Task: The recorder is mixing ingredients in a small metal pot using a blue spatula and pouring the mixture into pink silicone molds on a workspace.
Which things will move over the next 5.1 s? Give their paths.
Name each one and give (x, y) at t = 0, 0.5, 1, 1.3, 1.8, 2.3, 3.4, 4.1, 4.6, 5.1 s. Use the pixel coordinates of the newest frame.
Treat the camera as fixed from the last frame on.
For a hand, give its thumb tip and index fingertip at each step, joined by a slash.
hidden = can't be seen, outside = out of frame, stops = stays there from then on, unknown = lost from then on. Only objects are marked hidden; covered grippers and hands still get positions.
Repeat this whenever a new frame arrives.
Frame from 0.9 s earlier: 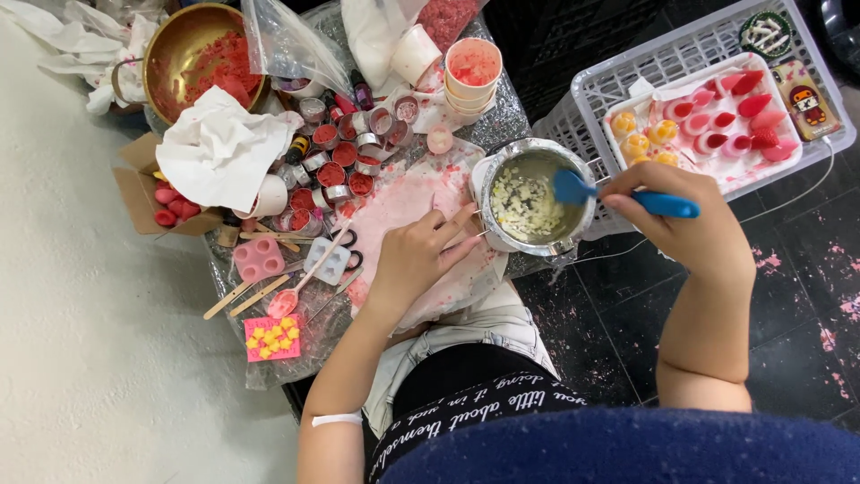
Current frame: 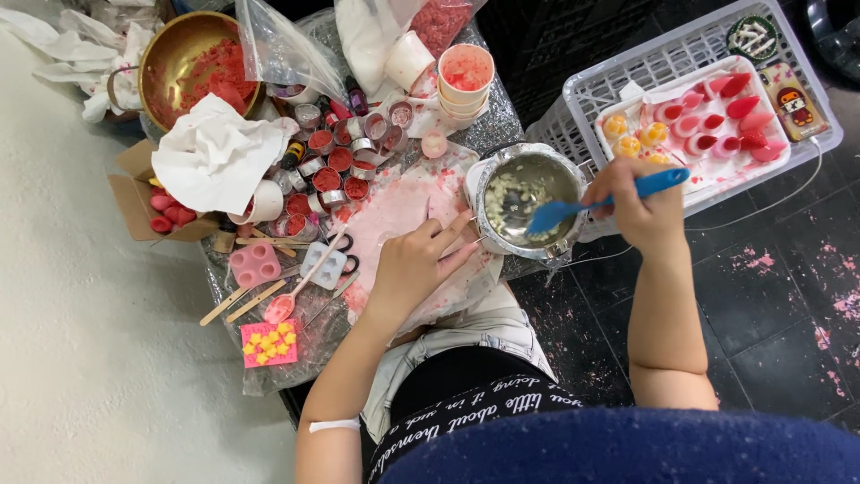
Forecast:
blue spatula: (607, 199) (586, 197) (607, 184) (607, 191) (614, 184) (602, 192) (556, 181) (607, 209) (615, 182) (583, 197)
right hand: (607, 169)/(594, 199) (575, 224)/(569, 203) (612, 161)/(593, 185) (607, 169)/(594, 197) (611, 162)/(605, 187) (599, 200)/(594, 183) (560, 182)/(555, 181) (606, 183)/(605, 195) (610, 160)/(603, 176) (580, 179)/(579, 189)

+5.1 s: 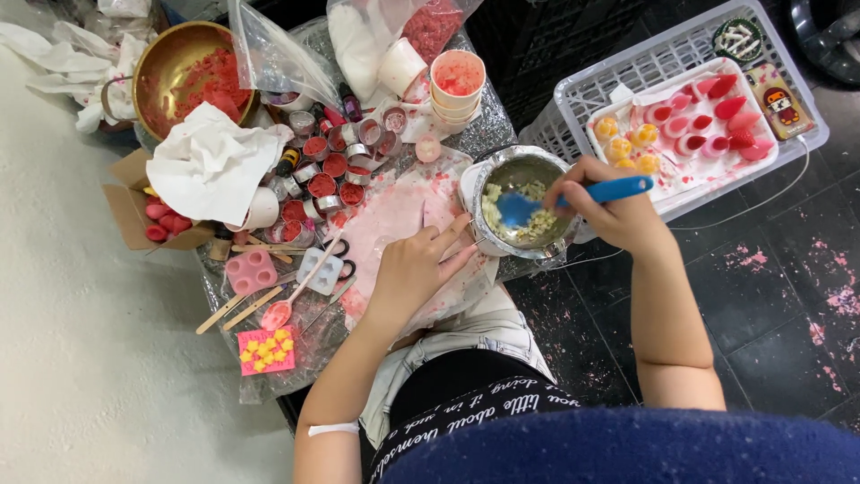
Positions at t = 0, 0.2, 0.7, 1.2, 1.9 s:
blue spatula: (575, 196) (601, 188) (587, 189) (599, 195) (619, 190)
right hand: (572, 179)/(572, 188) (584, 197)/(591, 182) (573, 177)/(581, 183) (602, 172)/(598, 202) (610, 166)/(603, 186)

